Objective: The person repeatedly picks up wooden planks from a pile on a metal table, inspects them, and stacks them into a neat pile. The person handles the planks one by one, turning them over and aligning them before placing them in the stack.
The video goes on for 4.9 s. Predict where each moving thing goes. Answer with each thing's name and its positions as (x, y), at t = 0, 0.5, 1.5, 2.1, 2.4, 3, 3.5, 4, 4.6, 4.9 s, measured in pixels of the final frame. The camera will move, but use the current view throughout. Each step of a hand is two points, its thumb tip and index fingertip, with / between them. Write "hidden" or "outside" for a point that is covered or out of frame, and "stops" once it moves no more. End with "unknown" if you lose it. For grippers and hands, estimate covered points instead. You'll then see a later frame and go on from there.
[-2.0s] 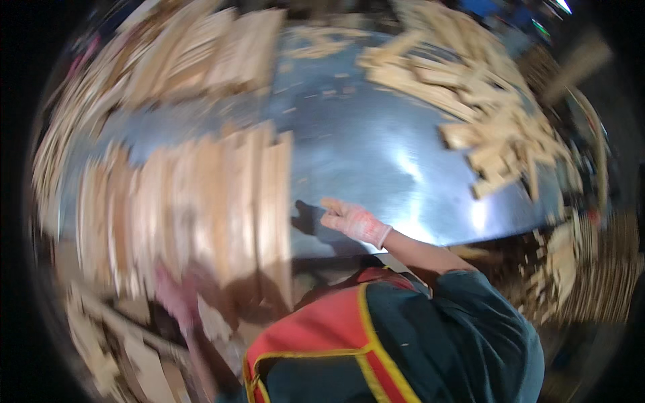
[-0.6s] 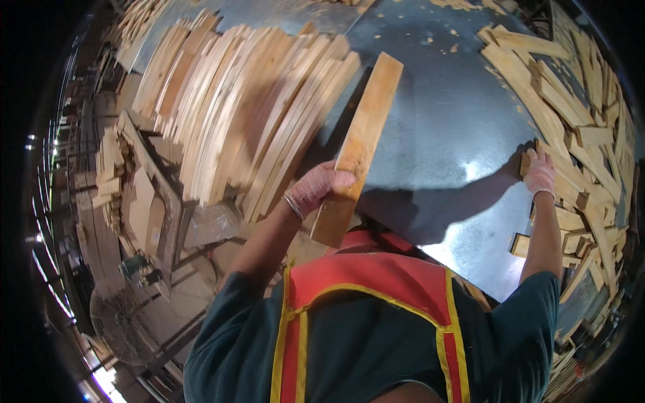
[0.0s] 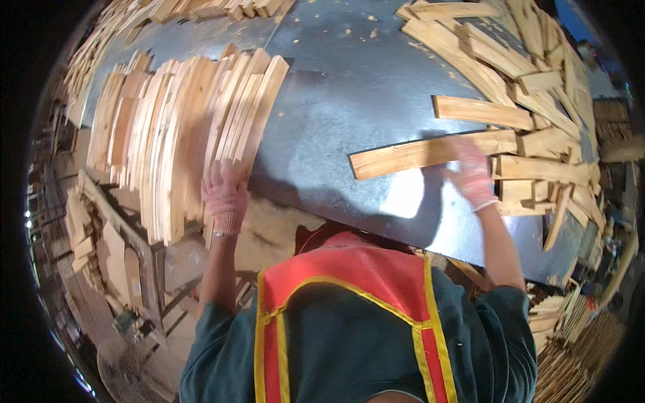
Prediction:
wide orange-toned wooden plank: (256, 123) (259, 142) (259, 142) hidden hidden hidden hidden hidden hidden hidden
long pale wooden plank: (433, 152) (445, 154) (267, 140) (241, 150) hidden hidden hidden hidden hidden hidden
thick pale wooden plank: (544, 169) (523, 176) (351, 163) (249, 140) (249, 140) (249, 140) hidden hidden hidden hidden
pale wooden plank: hidden hidden (518, 178) (518, 178) (517, 157) (228, 92) hidden hidden hidden hidden
yellowish wooden plank: hidden hidden hidden (520, 191) (520, 191) (460, 186) (320, 148) (261, 127) hidden hidden
pale wooden plank: hidden hidden hidden hidden hidden hidden hidden (521, 176) (485, 178) (463, 163)
long pale wooden plank: hidden hidden hidden hidden hidden hidden hidden (522, 236) (544, 230) (534, 199)
left hand: (239, 182)/(229, 160) (397, 184)/(392, 147) (257, 182)/(251, 161) (182, 190)/(172, 165) (241, 182)/(225, 155) (222, 154)/(220, 131) (238, 195)/(215, 169) (258, 183)/(246, 151) (454, 217)/(463, 179) (426, 193)/(428, 158)
right hand: (446, 173)/(451, 140) (524, 159)/(545, 167) (352, 163)/(373, 140) (282, 178)/(285, 154) (463, 165)/(484, 158) (482, 153)/(482, 142) (316, 111)/(315, 118) (483, 160)/(497, 156) (539, 221)/(552, 233) (511, 202)/(524, 202)

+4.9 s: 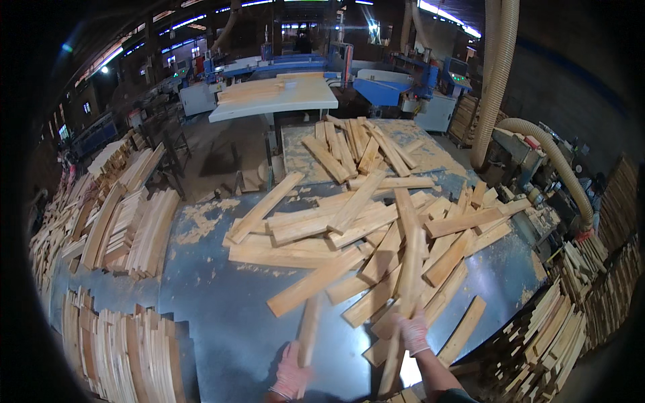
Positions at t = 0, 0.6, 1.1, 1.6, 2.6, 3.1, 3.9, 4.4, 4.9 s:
pale wooden plank: (307, 334) (211, 358) (183, 363) hidden hidden hidden hidden hidden hidden
long pale wooden plank: (408, 297) (214, 361) (189, 367) (189, 367) hidden hidden hidden hidden hidden
short wooden plank: (462, 330) (462, 330) (458, 319) (280, 310) (183, 373) (183, 373) hidden hidden hidden
tan wooden plank: hidden (422, 247) (422, 247) (310, 263) (213, 363) (190, 376) (190, 376) hidden hidden
tan wooden plank: hidden hidden hidden hidden (402, 267) (408, 250) (301, 341) (247, 358) (199, 381)
pale wooden plank: hidden hidden hidden hidden hidden hidden (330, 299) (258, 354) (205, 380)
left hand: (311, 367)/(296, 342) (215, 383)/(207, 377) (284, 375)/(275, 349) (300, 349)/(300, 344) (218, 385)/(214, 379) (258, 374)/(241, 351) (302, 378)/(285, 353) (262, 387)/(247, 380) outside/(211, 388)
right hand: (393, 317)/(413, 301) (343, 349)/(360, 330) (428, 351)/(445, 341) (364, 266)/(357, 237) (284, 388)/(285, 369) (406, 294)/(427, 270) (326, 326)/(336, 303) outside/(264, 394) (387, 316)/(368, 287)

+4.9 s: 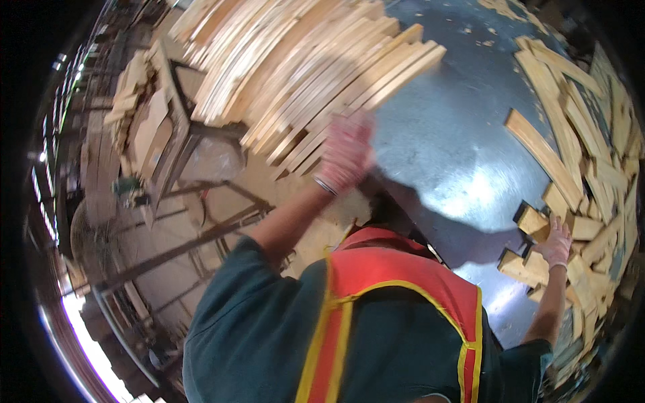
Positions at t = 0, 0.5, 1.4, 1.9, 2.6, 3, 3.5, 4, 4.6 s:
long pale wooden plank: (552, 237) (498, 167) (382, 114) (334, 80) hidden hidden hidden hidden hidden
pale wooden plank: hidden hidden (414, 138) (373, 107) (396, 112) (396, 112) (396, 112) hidden hidden
knotty wooden plank: hidden hidden hidden hidden (506, 315) (494, 304) (506, 286) (455, 147) (389, 97)
yellowish wooden plank: hidden hidden hidden hidden (566, 336) (566, 336) (550, 314) (538, 259) (435, 123)
left hand: (370, 152)/(372, 119) (351, 164)/(336, 133) (320, 175)/(325, 152) (256, 170)/(251, 135) (284, 84)/(286, 68) (365, 102)/(378, 71) (467, 261)/(498, 246) (380, 176)/(392, 155) (374, 156)/(381, 137)
right hand: (537, 250)/(556, 216) (528, 88)/(517, 98) (432, 100)/(432, 110) (416, 88)/(393, 90) (515, 215)/(540, 212) (485, 305)/(500, 293) (517, 307)/(539, 302) (513, 249)/(517, 239) (434, 152)/(437, 142)

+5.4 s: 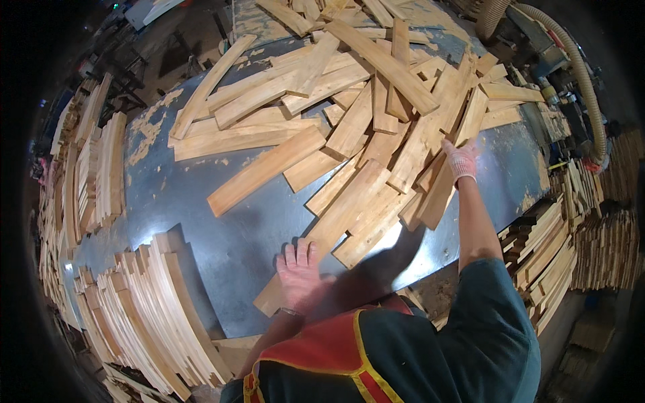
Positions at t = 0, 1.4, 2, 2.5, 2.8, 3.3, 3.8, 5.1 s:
wide tan wooden plank: (324, 236) (204, 319) hidden hidden hidden hidden hidden hidden
long pale wooden plank: (456, 156) (180, 346) (180, 346) hidden hidden hidden hidden hidden
short wooden plank: hidden (318, 250) (199, 305) (197, 304) (197, 304) (197, 304) hidden hidden
long wide wooden plank: hidden (179, 319) (140, 304) (145, 326) hidden hidden hidden hidden
long yellowish wooden plank: hidden hidden (141, 298) (141, 298) (131, 260) (152, 365) (170, 370) hidden
bundle of wooden planks: hidden hidden hidden (194, 306) (194, 306) (194, 306) (204, 306) (204, 285)
left hand: (323, 274)/(309, 241) (194, 387)/(205, 377) (174, 389)/(172, 369) (181, 379)/(163, 373) (222, 334)/(194, 322) (206, 364)/(200, 370) (213, 368)/(222, 361) (175, 314)/(176, 297)
right hand: (445, 143)/(471, 139) (302, 242)/(311, 210) (209, 316)/(210, 293) (283, 173)/(287, 145) (279, 160)/(264, 126) (234, 262)/(247, 247) (206, 292)/(211, 267) (214, 292)/(202, 261)

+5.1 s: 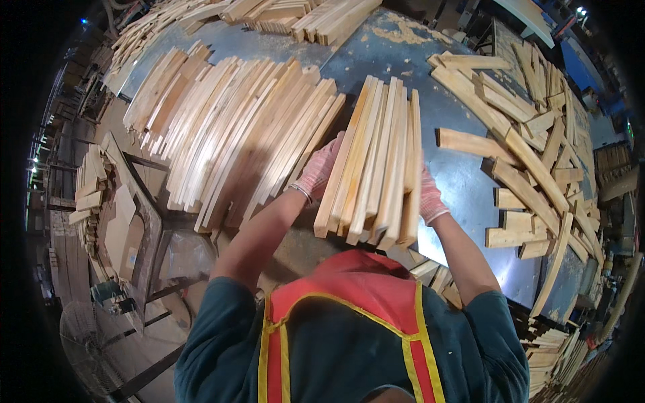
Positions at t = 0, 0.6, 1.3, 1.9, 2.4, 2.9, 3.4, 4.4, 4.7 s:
bundle of wooden planks: (375, 161) (360, 172) (360, 165) (367, 168) (373, 155) (378, 69) (358, 20) stops
pale wooden plank: hidden hidden hidden hidden hidden hidden hidden (427, 133) (361, 130)
long pale wooden plank: hidden hidden hidden hidden hidden hidden hidden (550, 209) (479, 164)
left hand: (345, 151)/(345, 142) (321, 201)/(314, 198) (308, 231)/(327, 226) (199, 165)/(195, 159) (356, 206)/(327, 189) (373, 76)/(361, 79) (345, 42)/(339, 35) (396, 170)/(394, 145) (333, 186)/(332, 157)
right hand: (395, 173)/(406, 145) (384, 199)/(398, 192) (383, 190)/(384, 185) (383, 189)/(389, 178) (370, 199)/(385, 193) (388, 77)/(403, 76) (380, 49)/(386, 46) (533, 215)/(547, 222) (460, 198)/(481, 187)

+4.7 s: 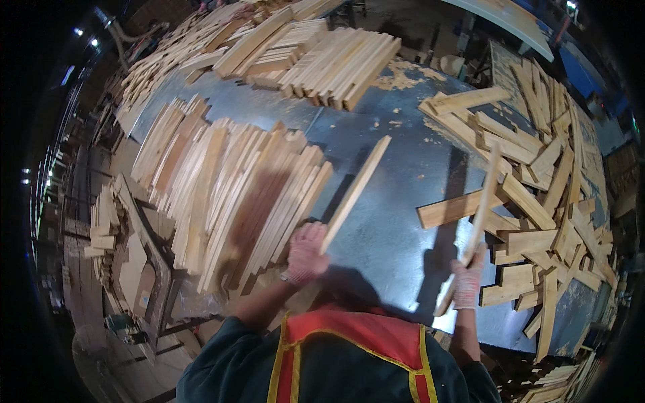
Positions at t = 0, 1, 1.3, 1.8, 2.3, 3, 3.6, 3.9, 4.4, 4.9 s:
pale wooden plank: (349, 201) (317, 203) (317, 203) hidden hidden hidden hidden hidden hidden hidden
long pale wooden plank: (478, 224) (314, 213) (314, 213) (314, 213) (314, 213) hidden hidden hidden hidden hidden
orange-grained wooden plank: (459, 208) (459, 208) (470, 203) (425, 209) (340, 224) (299, 243) (299, 243) (299, 243) hidden hidden
yellowish wooden plank: hidden (574, 203) (560, 200) (454, 226) (344, 228) (308, 247) (308, 247) (308, 247) hidden hidden
orange-toned wooden plank: hidden hidden hidden (550, 265) (550, 265) (412, 262) (231, 210) hidden hidden hidden
long pale wooden plank: hidden hidden hidden hidden hidden (418, 256) (418, 256) (418, 256) (435, 253) (347, 230)
pale wooden plank: hidden hidden hidden hidden hidden hidden (532, 294) (532, 294) (535, 247) (461, 274)
left hand: (325, 253)/(323, 225) (385, 238)/(390, 204) (429, 223)/(440, 196) (395, 239)/(397, 235) (315, 264)/(312, 247) (384, 289)/(376, 271) (223, 239)/(222, 238) (199, 218)/(185, 203) (375, 254)/(387, 225) (305, 237)/(312, 229)
right hand: (456, 260)/(481, 245) (550, 206)/(562, 202) (542, 202)/(554, 191) (440, 255)/(437, 249) (478, 257)/(489, 250) (421, 277)/(411, 254) (415, 289)/(422, 261) (423, 282)/(428, 264) (524, 235)/(543, 240) (413, 263)/(439, 240)

